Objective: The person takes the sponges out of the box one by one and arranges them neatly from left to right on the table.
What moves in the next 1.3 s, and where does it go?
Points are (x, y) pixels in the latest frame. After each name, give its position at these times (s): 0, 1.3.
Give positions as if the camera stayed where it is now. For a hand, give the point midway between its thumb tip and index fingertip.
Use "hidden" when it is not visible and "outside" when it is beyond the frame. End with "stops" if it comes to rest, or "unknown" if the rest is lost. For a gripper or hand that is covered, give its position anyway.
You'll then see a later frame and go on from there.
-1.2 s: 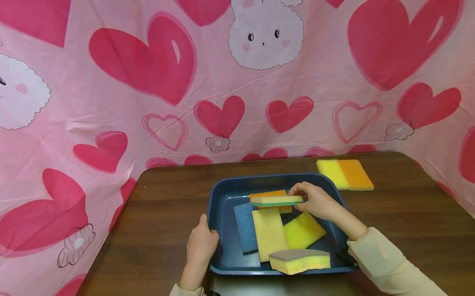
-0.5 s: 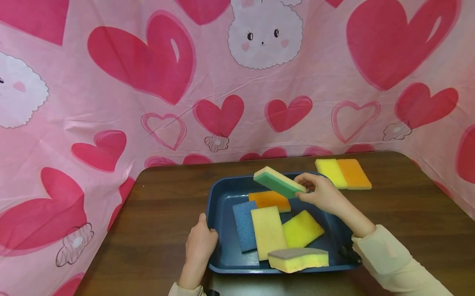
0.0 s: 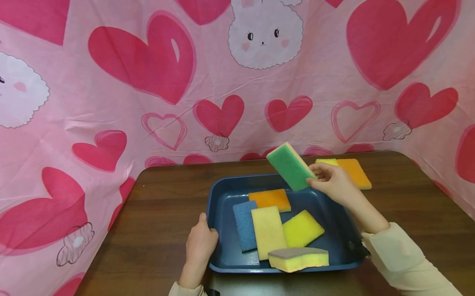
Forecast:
green and yellow sponge: (291, 167) (346, 145)
right hand: (310, 177) (365, 157)

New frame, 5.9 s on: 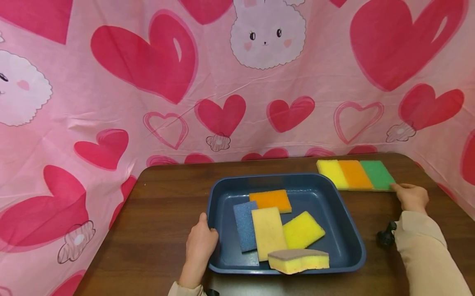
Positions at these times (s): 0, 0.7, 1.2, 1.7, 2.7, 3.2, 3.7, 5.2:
wavy yellow sponge with gray pad: (298, 261) (298, 261) (298, 261) (298, 261) (298, 260) (298, 260) (298, 261) (301, 247)
right hand: (404, 185) (396, 169) (361, 171) (329, 205) (310, 263) (309, 267) (308, 267) (311, 251)

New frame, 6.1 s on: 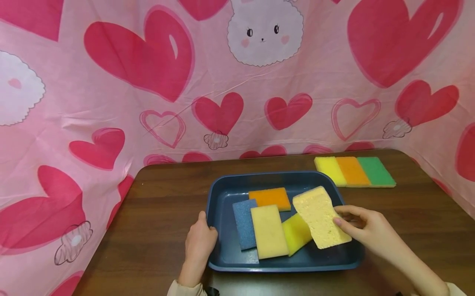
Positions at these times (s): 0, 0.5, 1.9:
wavy yellow sponge with gray pad: (321, 217) (338, 204) (355, 194)
right hand: (336, 218) (352, 205) (374, 196)

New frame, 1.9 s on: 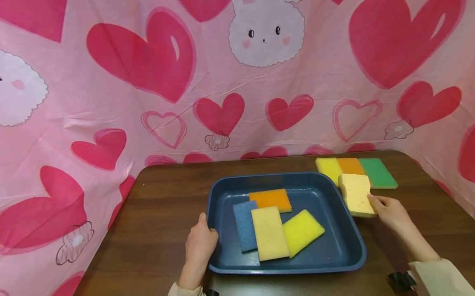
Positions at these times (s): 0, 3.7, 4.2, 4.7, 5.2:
wavy yellow sponge with gray pad: (357, 195) (349, 202) stops
right hand: (376, 197) (362, 200) (362, 188) (330, 200) (311, 218)

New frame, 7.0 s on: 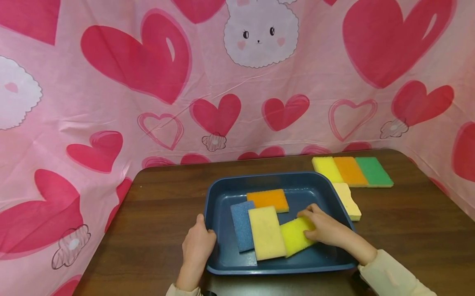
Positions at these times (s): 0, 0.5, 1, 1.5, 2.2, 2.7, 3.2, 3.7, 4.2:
bright yellow sponge: (298, 235) (298, 236) (298, 235) (301, 237) (306, 240) (309, 240) (310, 237) (310, 231) (310, 224)
right hand: (302, 229) (302, 230) (303, 232) (305, 232) (308, 235) (311, 235) (314, 233) (318, 226) (321, 219)

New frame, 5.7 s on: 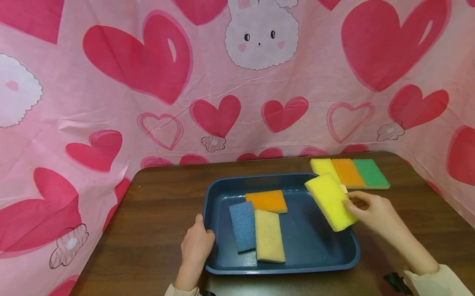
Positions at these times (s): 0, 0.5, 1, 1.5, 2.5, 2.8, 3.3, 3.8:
bright yellow sponge: (332, 201) (337, 199) (345, 196) (355, 195) (366, 195) (368, 197) stops
right hand: (346, 203) (353, 200) (360, 198) (371, 197) (388, 198) (389, 199) stops

